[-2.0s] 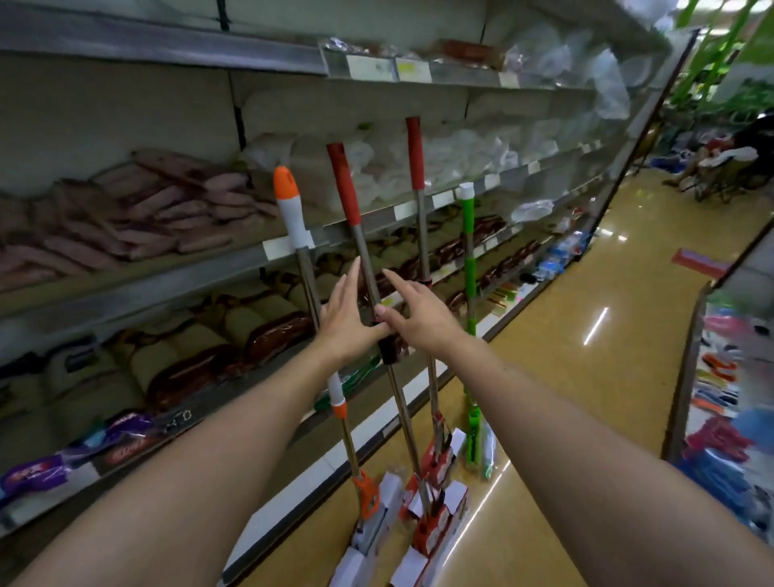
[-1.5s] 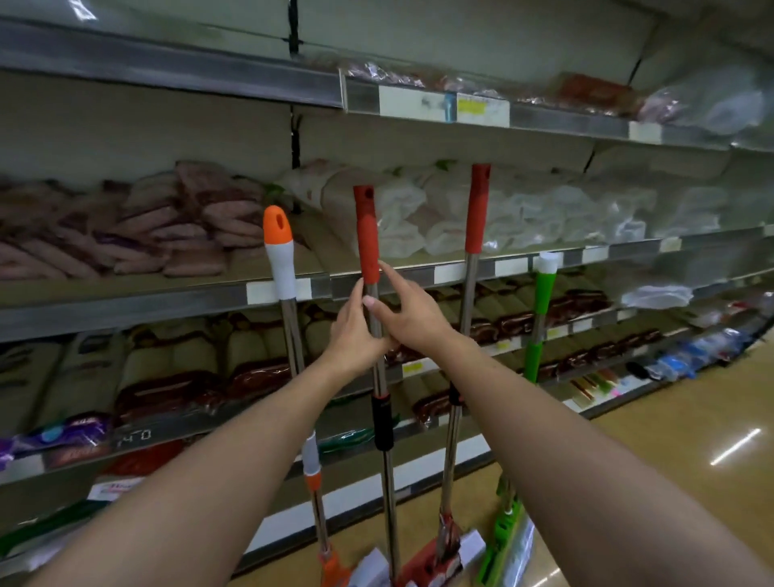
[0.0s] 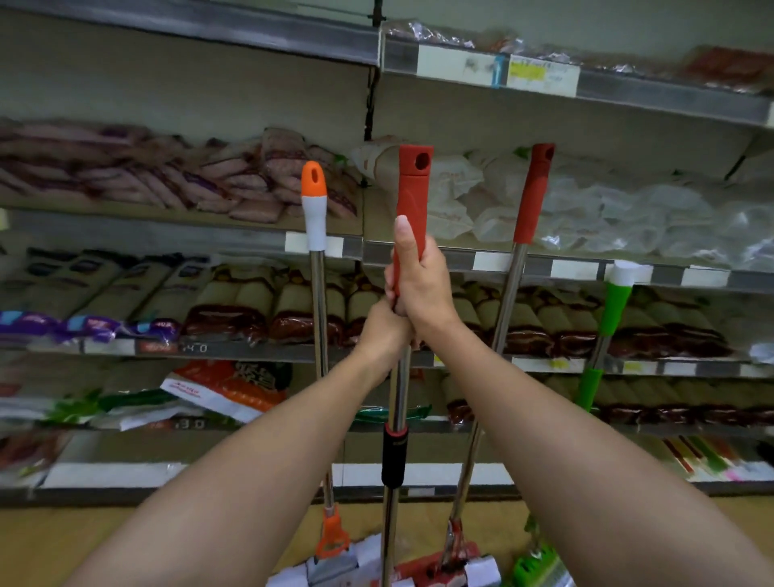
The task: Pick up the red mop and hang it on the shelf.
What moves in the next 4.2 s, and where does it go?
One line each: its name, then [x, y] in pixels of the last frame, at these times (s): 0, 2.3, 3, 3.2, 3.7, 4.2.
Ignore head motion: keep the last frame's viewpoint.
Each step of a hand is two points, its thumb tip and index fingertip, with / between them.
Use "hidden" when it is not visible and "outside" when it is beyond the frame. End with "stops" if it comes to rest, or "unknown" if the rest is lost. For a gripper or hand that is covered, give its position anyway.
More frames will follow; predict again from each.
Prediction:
red mop with black grip: [394, 448] hidden hidden hidden hidden outside

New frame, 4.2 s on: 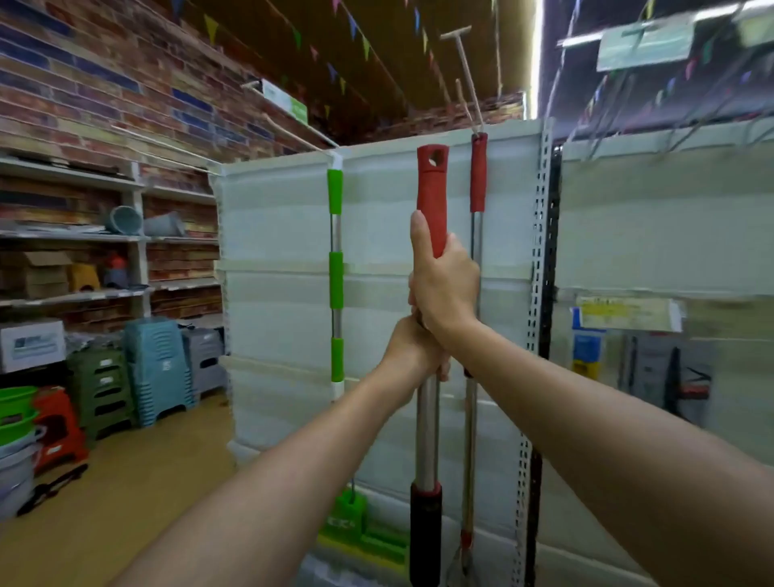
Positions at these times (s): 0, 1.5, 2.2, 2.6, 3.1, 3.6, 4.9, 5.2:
red mop with black grip: [426, 496] [450, 352] [452, 294] [449, 288] [453, 296] [452, 304] [448, 343] [452, 348]
left hand: [431, 338]/[444, 341] [478, 234]/[451, 170] [478, 207]/[455, 134] [474, 199]/[450, 133] [477, 210]/[452, 145] [474, 214]/[452, 148] [475, 244]/[449, 181] [472, 250]/[452, 181]
right hand: [414, 214]/[412, 246] [454, 155]/[451, 162] [452, 121]/[451, 129] [446, 120]/[442, 132] [451, 129]/[449, 138] [451, 134]/[450, 141] [458, 204]/[469, 147] [465, 220]/[468, 158]

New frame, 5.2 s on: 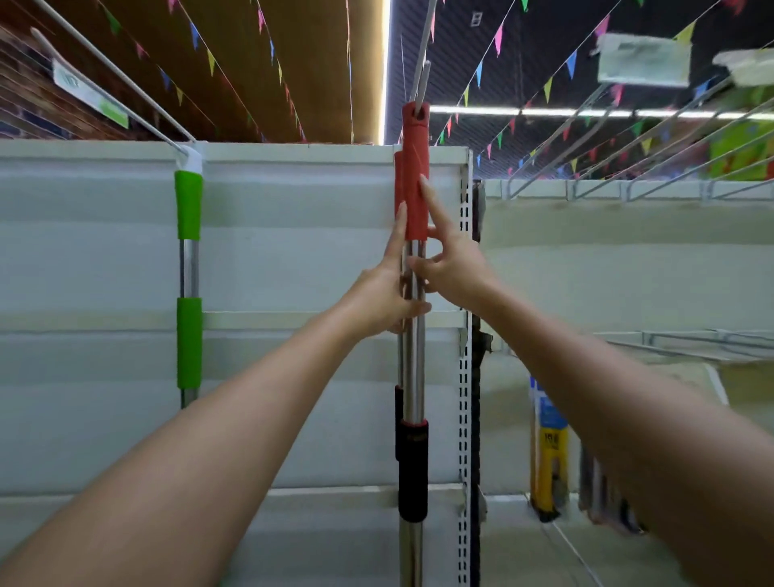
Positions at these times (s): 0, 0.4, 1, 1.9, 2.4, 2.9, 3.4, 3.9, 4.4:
red mop with black grip: [414, 448] [411, 441] [406, 420] [405, 405] [406, 406] [405, 418] [409, 423] [411, 426] [408, 431]
left hand: [424, 297]/[400, 199] [422, 292]/[400, 203] [418, 292]/[397, 213] [419, 293]/[394, 258] [417, 314]/[399, 266] [412, 384]/[392, 346] [412, 413]/[383, 378] [410, 443]/[403, 407] [417, 475]/[401, 426]
right hand: [413, 256]/[423, 171] [412, 276]/[413, 185] [408, 288]/[406, 203] [397, 267]/[410, 199] [408, 254]/[418, 217] [409, 334]/[422, 301] [411, 375]/[424, 348] [411, 423]/[418, 399] [427, 456]/[441, 425]

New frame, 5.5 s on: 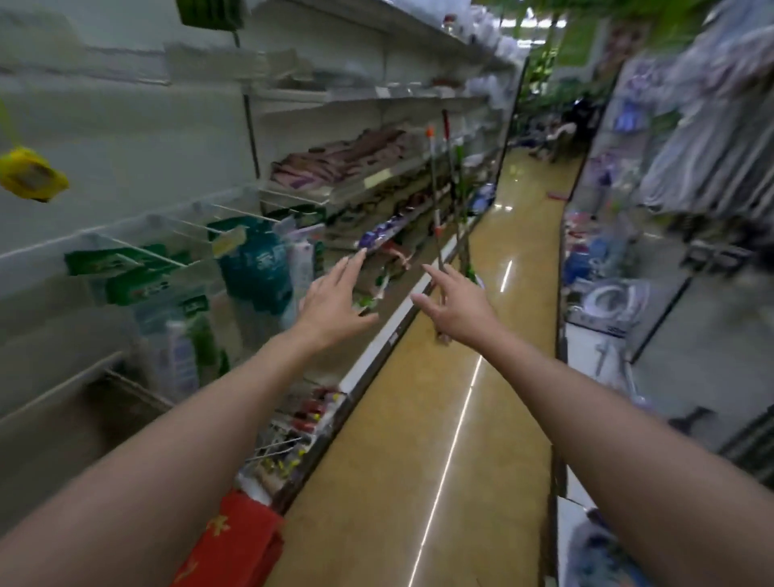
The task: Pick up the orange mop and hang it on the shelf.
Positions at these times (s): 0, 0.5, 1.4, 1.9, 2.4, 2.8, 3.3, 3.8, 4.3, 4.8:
left hand: [380, 313]/[363, 244] [449, 251]/[437, 221] [489, 191]/[474, 173] [472, 179]/[456, 169] [459, 173]/[444, 159] [452, 168]/[434, 159] [439, 162]/[425, 154] [439, 159]/[426, 154] [445, 160]/[433, 163] [453, 151]/[435, 154]
right hand: [410, 289]/[426, 260] [466, 241]/[474, 227] [491, 186]/[491, 178] [472, 178]/[471, 171] [455, 172]/[451, 165] [446, 167]/[438, 159] [433, 156]/[425, 148] [435, 148]/[427, 150] [446, 142]/[442, 149] [450, 135]/[452, 142]

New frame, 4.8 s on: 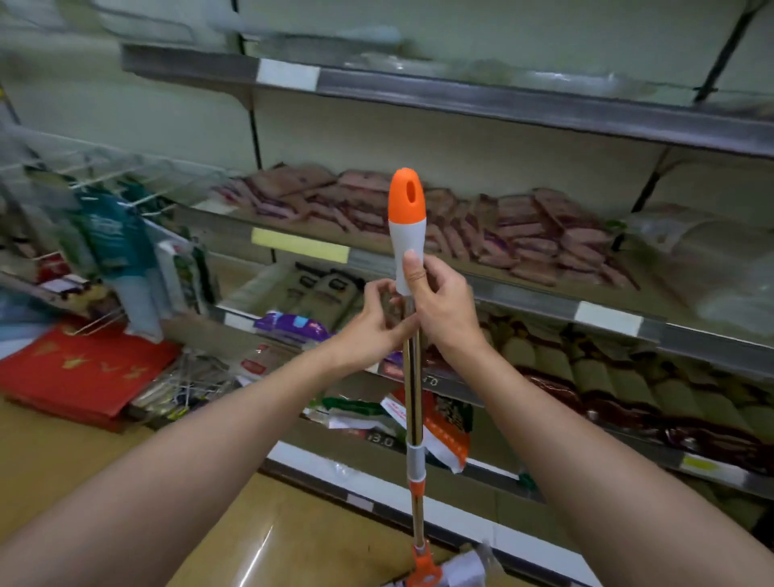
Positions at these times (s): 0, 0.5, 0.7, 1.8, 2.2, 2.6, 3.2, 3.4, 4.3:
orange and white mop: [416, 454] [200, 427] [102, 418] outside outside outside outside outside outside
left hand: [429, 313]/[397, 282] [143, 253]/[94, 193] [11, 227]/outside outside outside outside outside outside outside
right hand: [406, 252]/[398, 276] [65, 165]/[68, 195] outside outside outside outside outside outside outside

